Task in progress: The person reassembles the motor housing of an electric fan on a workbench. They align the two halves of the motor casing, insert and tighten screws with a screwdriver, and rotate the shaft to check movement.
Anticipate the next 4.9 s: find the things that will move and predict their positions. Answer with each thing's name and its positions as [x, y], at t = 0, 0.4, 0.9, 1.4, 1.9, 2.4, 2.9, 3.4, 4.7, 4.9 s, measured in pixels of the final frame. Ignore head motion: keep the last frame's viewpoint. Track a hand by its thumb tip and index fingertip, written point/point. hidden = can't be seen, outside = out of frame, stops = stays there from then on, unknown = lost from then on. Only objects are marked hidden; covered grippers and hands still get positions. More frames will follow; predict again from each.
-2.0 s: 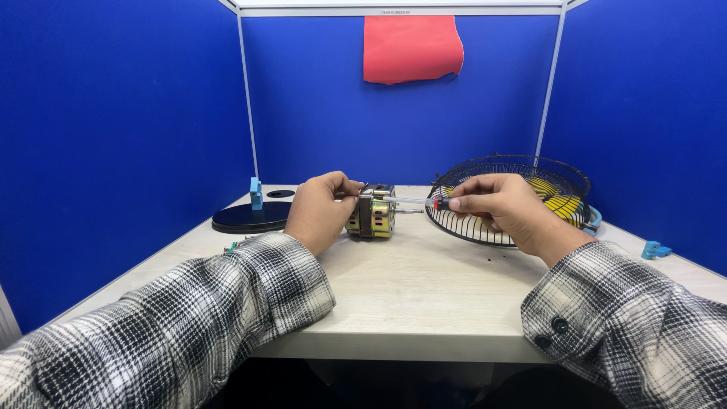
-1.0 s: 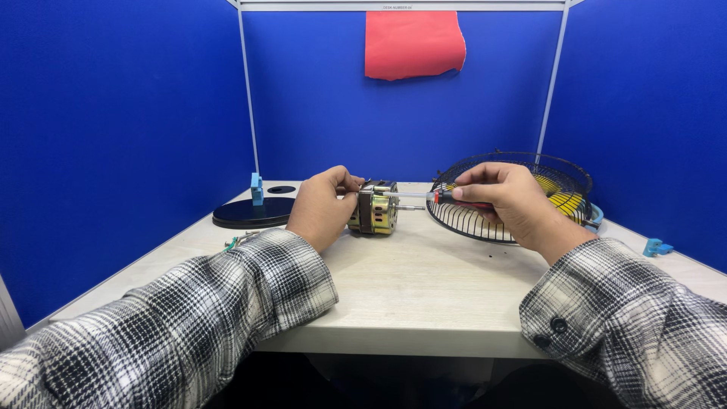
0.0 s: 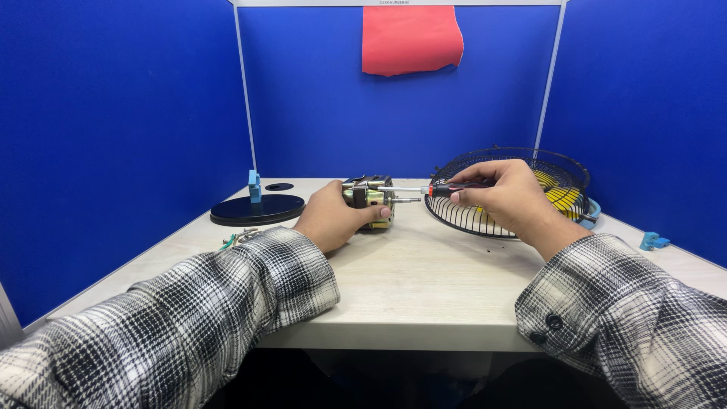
red and black screwdriver: [433, 191] [429, 201] [427, 200] [426, 198] [428, 197] [427, 200] [426, 199] [427, 196] [421, 206] [421, 200]
right hand: [453, 201]/[451, 187] [445, 188]/[441, 202] [445, 199]/[441, 197] [442, 208]/[443, 195] [454, 202]/[454, 187] [446, 198]/[451, 200] [448, 192]/[446, 199] [449, 207]/[452, 194] [439, 204]/[444, 223] [439, 216]/[440, 198]

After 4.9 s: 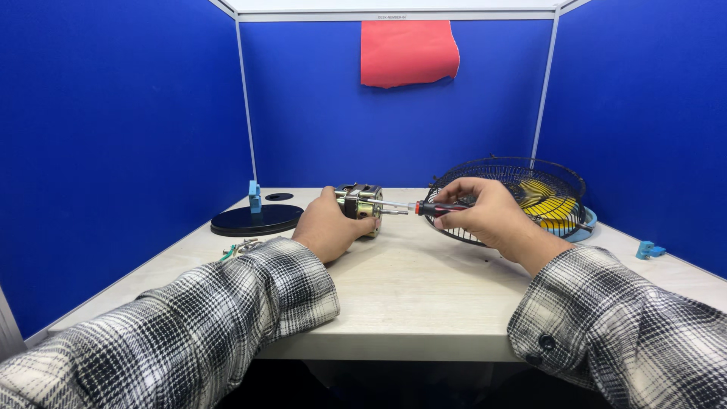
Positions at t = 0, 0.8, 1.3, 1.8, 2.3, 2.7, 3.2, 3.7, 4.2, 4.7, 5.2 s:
red and black screwdriver: [419, 208] [421, 209] [420, 215] [415, 212] [410, 209] [414, 212] [411, 223] [411, 229] [416, 227] [419, 214] [412, 205]
left hand: [378, 224]/[342, 210] [377, 229]/[343, 210] [376, 232]/[342, 213] [374, 227]/[341, 211] [378, 222]/[340, 201] [380, 225]/[339, 212] [374, 232]/[336, 211] [374, 236]/[338, 191] [377, 234]/[344, 192] [380, 220]/[337, 205] [380, 218]/[337, 210]
right hand: [436, 225]/[438, 206] [430, 220]/[434, 208] [426, 216]/[429, 228] [422, 228]/[429, 215] [413, 221]/[415, 203] [412, 223]/[421, 209] [403, 228]/[417, 228] [406, 227]/[420, 255] [417, 216]/[425, 256] [433, 229]/[435, 212] [427, 219]/[430, 200]

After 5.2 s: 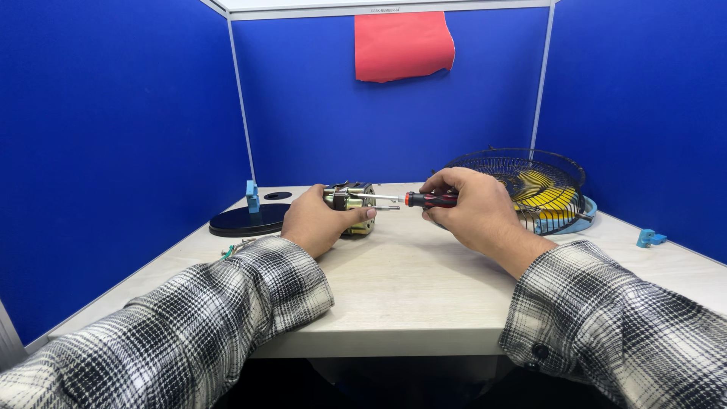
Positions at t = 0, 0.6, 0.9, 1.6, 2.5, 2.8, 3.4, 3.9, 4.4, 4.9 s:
red and black screwdriver: [410, 200] [410, 198] [409, 201] [409, 201] [407, 202] [409, 200] [408, 201] [405, 212] [406, 218] [405, 207]
left hand: [378, 214]/[335, 207] [377, 214]/[338, 202] [377, 213]/[340, 205] [376, 214]/[337, 200] [376, 215]/[342, 204] [374, 214]/[340, 203] [375, 217]/[342, 201] [369, 225]/[333, 208] [369, 228]/[331, 195] [372, 219]/[336, 203]
right hand: [425, 214]/[427, 195] [425, 213]/[427, 194] [424, 214]/[426, 196] [422, 215]/[427, 198] [419, 214]/[426, 199] [420, 213]/[426, 197] [420, 212]/[422, 194] [409, 214]/[411, 216] [410, 212]/[409, 234] [408, 220]/[415, 207]

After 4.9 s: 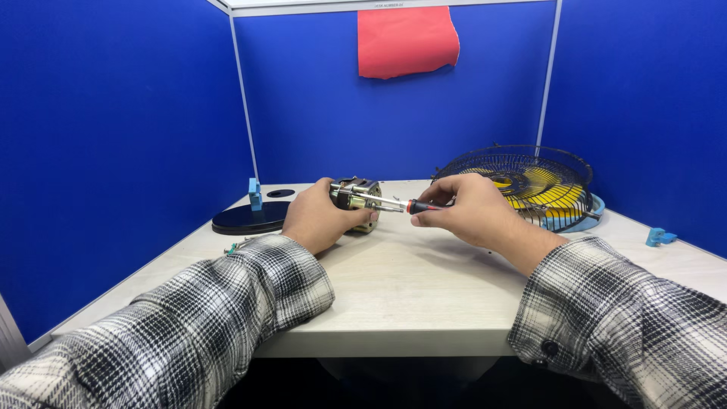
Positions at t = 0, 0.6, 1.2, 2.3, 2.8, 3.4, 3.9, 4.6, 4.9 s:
red and black screwdriver: [410, 206] [409, 205] [409, 208] [410, 223] stops
right hand: [413, 218]/[419, 206] [413, 209]/[412, 201] [412, 211]/[413, 209] [421, 207]/[416, 214] [412, 250]/[426, 238] [412, 249]/[425, 235] stops

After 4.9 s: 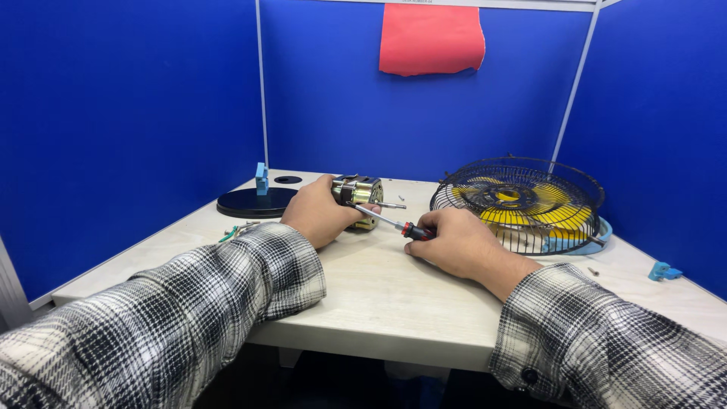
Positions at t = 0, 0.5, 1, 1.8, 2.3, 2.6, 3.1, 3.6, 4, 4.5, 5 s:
metal fan motor: [358, 199] [358, 207] [357, 208] [358, 210] [358, 209] [358, 211] [357, 211] [343, 191] stops
red and black screwdriver: [407, 228] [408, 230] [424, 208] [419, 235] stops
left hand: [377, 213]/[345, 194] [378, 216]/[340, 202] [374, 215]/[342, 196] [359, 210]/[338, 181] [361, 211]/[336, 180] [347, 206]/[347, 182] [343, 199]/[340, 180] [288, 182]/[297, 185] [289, 229]/[289, 226] [402, 185]/[401, 187] [409, 189]/[404, 194]
right hand: [408, 249]/[421, 238] [409, 251]/[421, 238] [422, 219]/[431, 226] [423, 248]/[437, 240] [422, 248]/[437, 241] [420, 247]/[434, 238] [422, 250]/[435, 240] [420, 248]/[432, 239] [420, 247]/[434, 238] [421, 186]/[407, 196] [417, 200]/[421, 205]

